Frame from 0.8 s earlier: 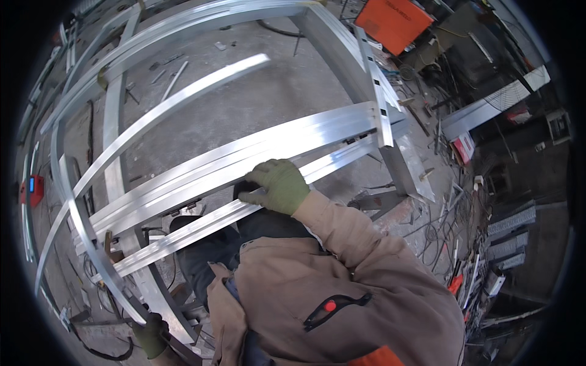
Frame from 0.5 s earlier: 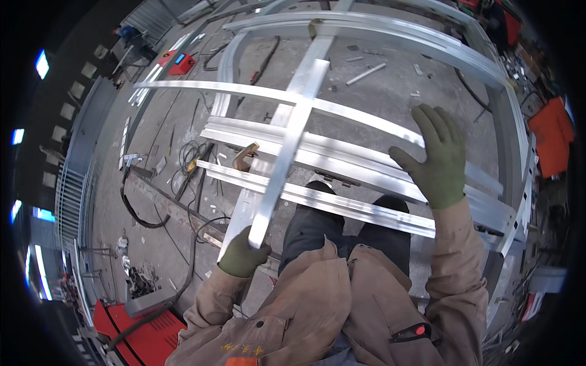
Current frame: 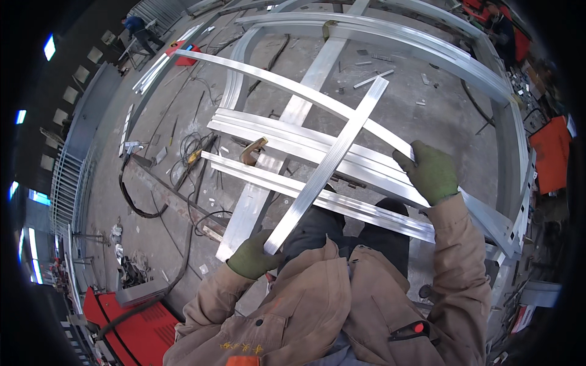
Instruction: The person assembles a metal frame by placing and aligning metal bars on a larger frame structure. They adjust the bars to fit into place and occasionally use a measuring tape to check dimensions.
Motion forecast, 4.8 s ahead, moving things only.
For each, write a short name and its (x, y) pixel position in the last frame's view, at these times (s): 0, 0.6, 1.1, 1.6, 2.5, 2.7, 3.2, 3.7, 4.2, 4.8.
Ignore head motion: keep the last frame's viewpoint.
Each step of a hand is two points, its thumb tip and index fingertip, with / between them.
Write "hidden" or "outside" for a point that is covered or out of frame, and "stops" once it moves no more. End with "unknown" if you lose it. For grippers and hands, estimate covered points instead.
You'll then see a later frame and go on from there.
short aluminum bar: (333, 160) (338, 129) (294, 121) (291, 117) (293, 105) (292, 102) (290, 95) (286, 90) (217, 100) (216, 107)
long thin aluminum bar: (337, 107) (348, 128) (327, 131) (331, 125) (339, 128) (337, 124) (340, 120) (344, 121) (339, 136) (338, 141)
left hand: (284, 257)/(281, 237) (320, 192)/(305, 176) (280, 178)/(269, 168) (276, 173)/(267, 159) (285, 149)/(270, 151) (281, 145)/(264, 147) (282, 140)/(268, 140) (280, 123)/(260, 127) (215, 128)/(202, 133) (215, 132)/(201, 138)
right hand: (395, 155)/(416, 160) (392, 169)/(412, 169) (434, 204)/(450, 196) (456, 214)/(466, 200) (420, 194)/(440, 196) (419, 190)/(439, 190) (420, 183)/(441, 185) (420, 183)/(440, 186) (481, 222)/(490, 213) (490, 224)/(493, 213)

